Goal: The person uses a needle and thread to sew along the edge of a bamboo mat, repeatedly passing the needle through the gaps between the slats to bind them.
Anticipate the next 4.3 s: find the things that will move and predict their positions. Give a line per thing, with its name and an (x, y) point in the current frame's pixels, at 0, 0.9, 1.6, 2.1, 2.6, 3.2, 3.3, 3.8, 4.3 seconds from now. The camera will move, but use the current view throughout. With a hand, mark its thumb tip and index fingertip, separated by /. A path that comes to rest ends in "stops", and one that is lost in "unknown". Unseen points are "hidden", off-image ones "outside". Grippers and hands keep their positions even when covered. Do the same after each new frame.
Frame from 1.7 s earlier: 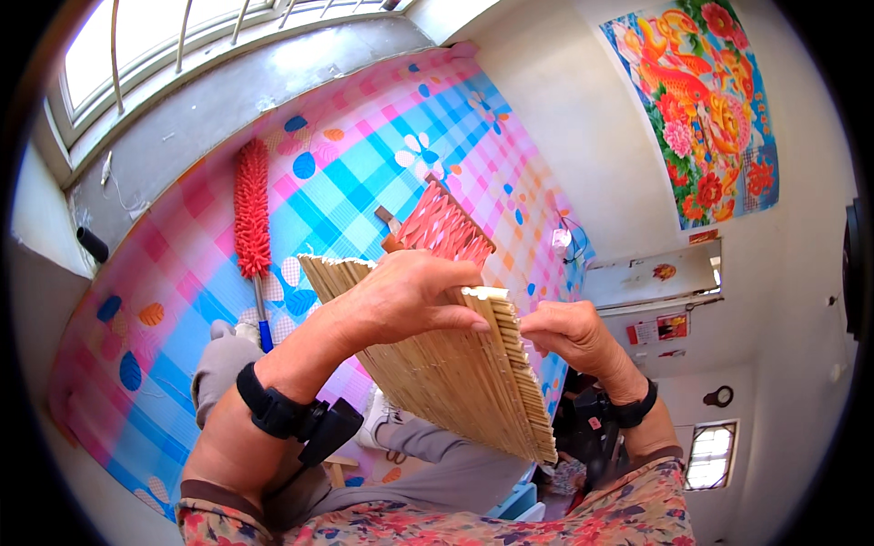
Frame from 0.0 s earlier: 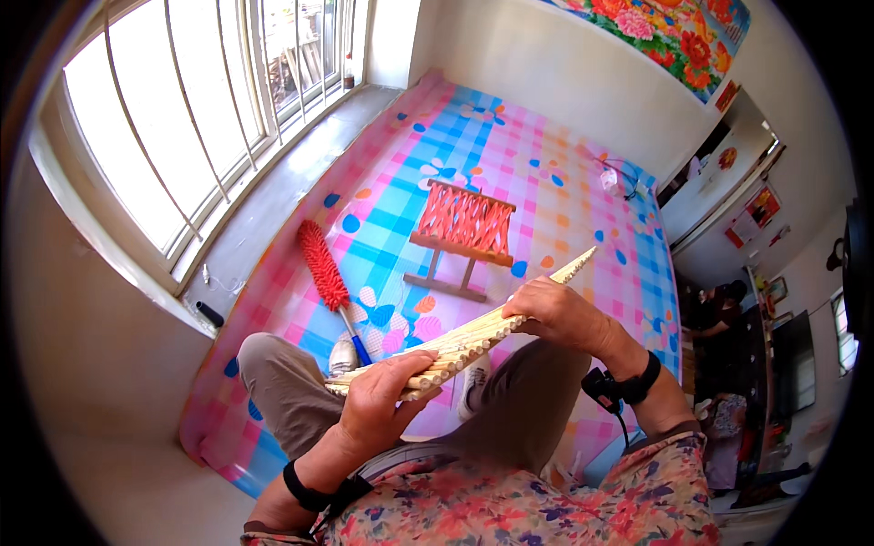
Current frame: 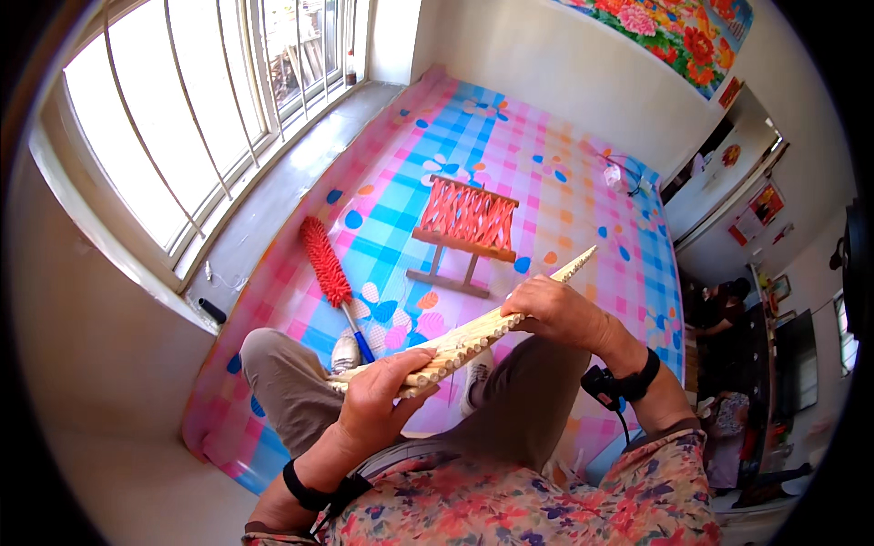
bamboo slat mat: (464, 343) (481, 353) (470, 364) (477, 324) (487, 302) (475, 303) (472, 302) (491, 301) (484, 301)
needle with white thread: hidden hidden hidden hidden hidden (472, 371) (478, 391) (488, 377) (472, 353)
left hand: (435, 388)/(428, 358) (442, 419)/(436, 366) (447, 429)/(452, 381) (450, 370)/(441, 344) (431, 361)/(420, 339) (415, 346)/(404, 328) (418, 348)/(407, 329) (440, 359)/(439, 332) (428, 351)/(423, 324)
right hand: (516, 326)/(510, 314) (522, 326)/(520, 318) (542, 327)/(528, 321) (500, 307)/(490, 286) (449, 353)/(450, 352) (480, 407)/(487, 408) (502, 420)/(510, 418) (508, 395)/(508, 368) (476, 365)/(469, 372)

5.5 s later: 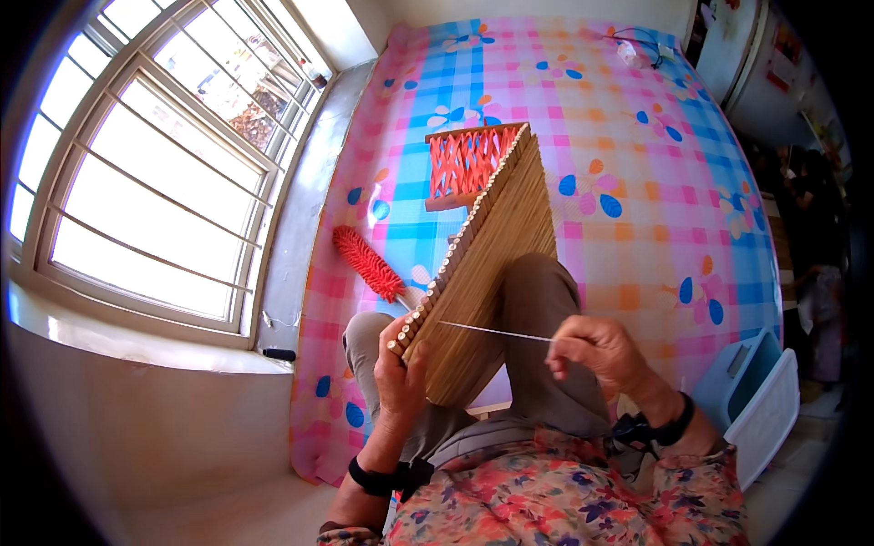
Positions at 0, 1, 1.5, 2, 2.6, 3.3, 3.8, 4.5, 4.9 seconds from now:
bamboo slat mat: (489, 273) (471, 269) (470, 271) (470, 266) (467, 267) (466, 264) (465, 264) (473, 265) (520, 321)
needle with white thread: (539, 339) (572, 253) (531, 229) (459, 299) (416, 325) (410, 323) (409, 322) (422, 329) hidden
left hand: (422, 341)/(407, 317) (397, 347)/(395, 329) (397, 348)/(391, 328) (391, 346)/(386, 327) (387, 349)/(382, 328) (382, 345)/(383, 330) (382, 348)/(383, 331) (399, 355)/(393, 337) (528, 414)/(503, 377)
right hand: (558, 347)/(553, 358) (597, 251)/(603, 241) (544, 214)/(561, 160) (474, 294)/(466, 280) (438, 337)/(418, 319) (436, 331)/(416, 318) (437, 329)/(415, 317) (458, 338)/(435, 326) (577, 401)/(554, 388)

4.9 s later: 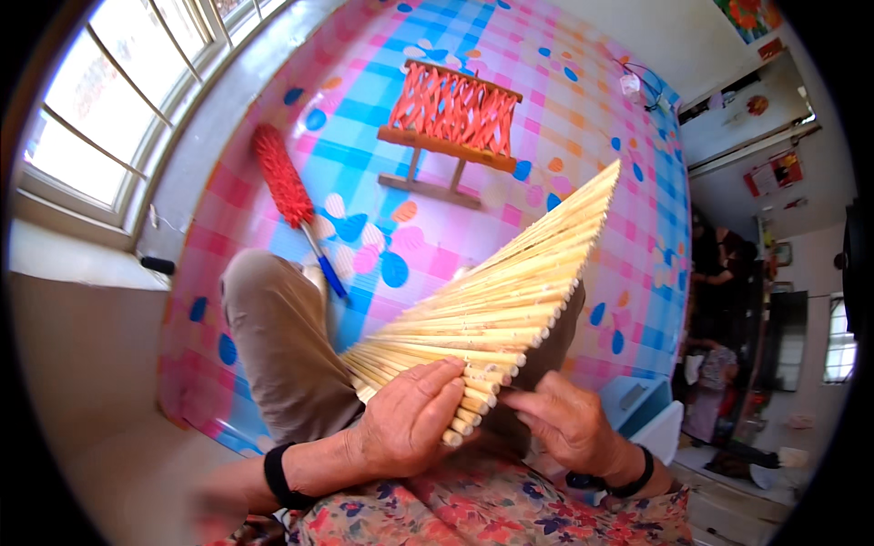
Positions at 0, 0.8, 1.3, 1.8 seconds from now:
bamboo slat mat: (485, 314) (470, 342) stops
left hand: (467, 422)/(455, 379) (446, 450)/(461, 417) (441, 448)/(455, 415) (438, 446)/(451, 415)
right hand: (523, 417)/(506, 400) (521, 461)/(520, 448) (517, 456)/(513, 443) (519, 449)/(502, 435)

